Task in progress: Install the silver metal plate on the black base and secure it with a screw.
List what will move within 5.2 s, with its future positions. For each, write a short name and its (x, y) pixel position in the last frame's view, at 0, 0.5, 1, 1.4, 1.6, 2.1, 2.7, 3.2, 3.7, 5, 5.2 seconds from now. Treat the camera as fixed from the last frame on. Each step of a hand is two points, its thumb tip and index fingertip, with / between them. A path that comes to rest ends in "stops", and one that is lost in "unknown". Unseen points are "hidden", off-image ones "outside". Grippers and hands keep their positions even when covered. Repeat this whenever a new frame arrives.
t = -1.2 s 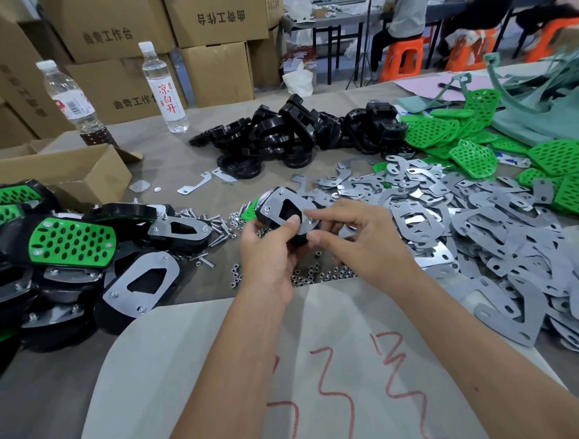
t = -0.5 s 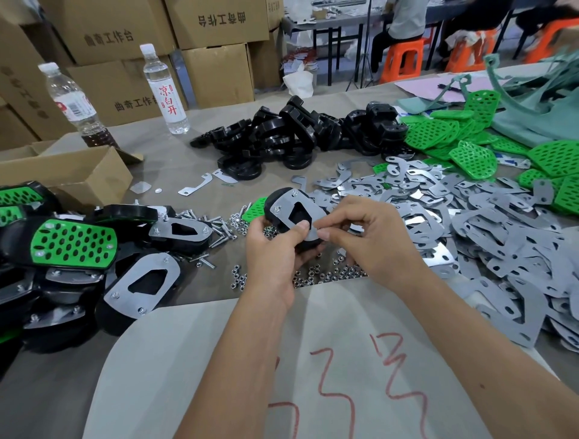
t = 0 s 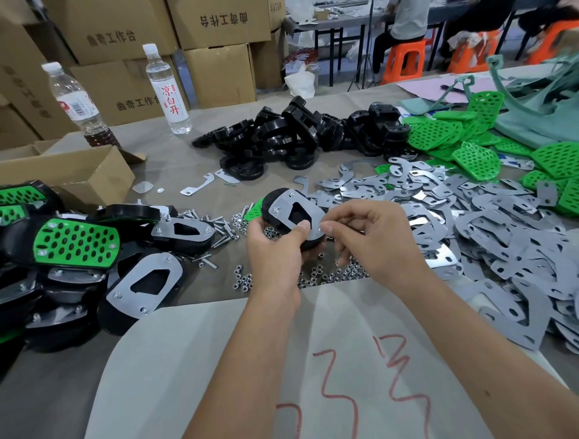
black base with silver metal plate: (294, 216) (297, 218) (307, 221) (302, 218) (296, 218) (297, 218) (291, 218) (296, 219) (300, 222) (328, 237) (328, 237)
left hand: (307, 224)/(288, 210) (309, 226)/(293, 214) (316, 231)/(305, 218) (312, 229)/(301, 216) (307, 226)/(294, 214) (307, 226)/(294, 215) (301, 225)/(287, 218) (309, 225)/(289, 217) (310, 220)/(293, 220) (329, 228)/(312, 231) (330, 222)/(312, 229)
right hand: (324, 226)/(324, 225) (322, 229)/(319, 228) (328, 238)/(325, 233) (317, 239)/(315, 223) (314, 240)/(311, 221) (314, 238)/(314, 219) (336, 208)/(324, 232) (322, 225)/(332, 227) (324, 222)/(341, 239) (342, 206)/(354, 228) (341, 211)/(352, 229)

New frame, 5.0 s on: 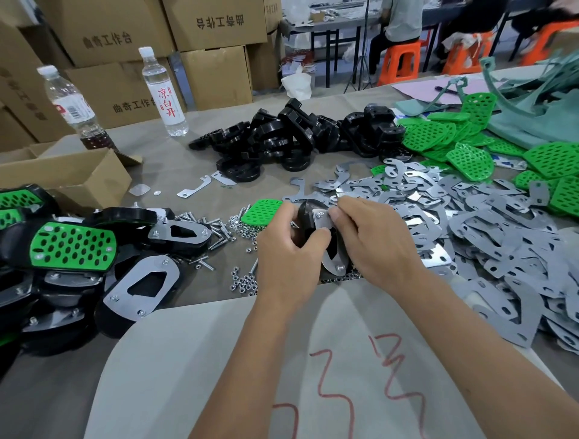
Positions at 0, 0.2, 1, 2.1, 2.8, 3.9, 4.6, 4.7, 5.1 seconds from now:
black base with silver metal plate: (324, 238) (324, 237) (328, 245) (319, 239) (316, 240) (309, 234) (321, 246) stops
left hand: (324, 229)/(308, 232) (326, 223)/(308, 230) (323, 230)/(310, 235) (311, 229)/(301, 236) (307, 229)/(303, 235) (300, 224)/(298, 230) (312, 233)/(303, 242) (308, 233)/(300, 244) (306, 234)/(300, 244)
right hand: (337, 207)/(350, 229) (337, 213)/(347, 229) (331, 211)/(332, 220) (339, 220)/(341, 226) (332, 211)/(342, 224) (331, 210)/(338, 228) (335, 220)/(344, 231) (335, 226)/(336, 232) (333, 225)/(338, 231)

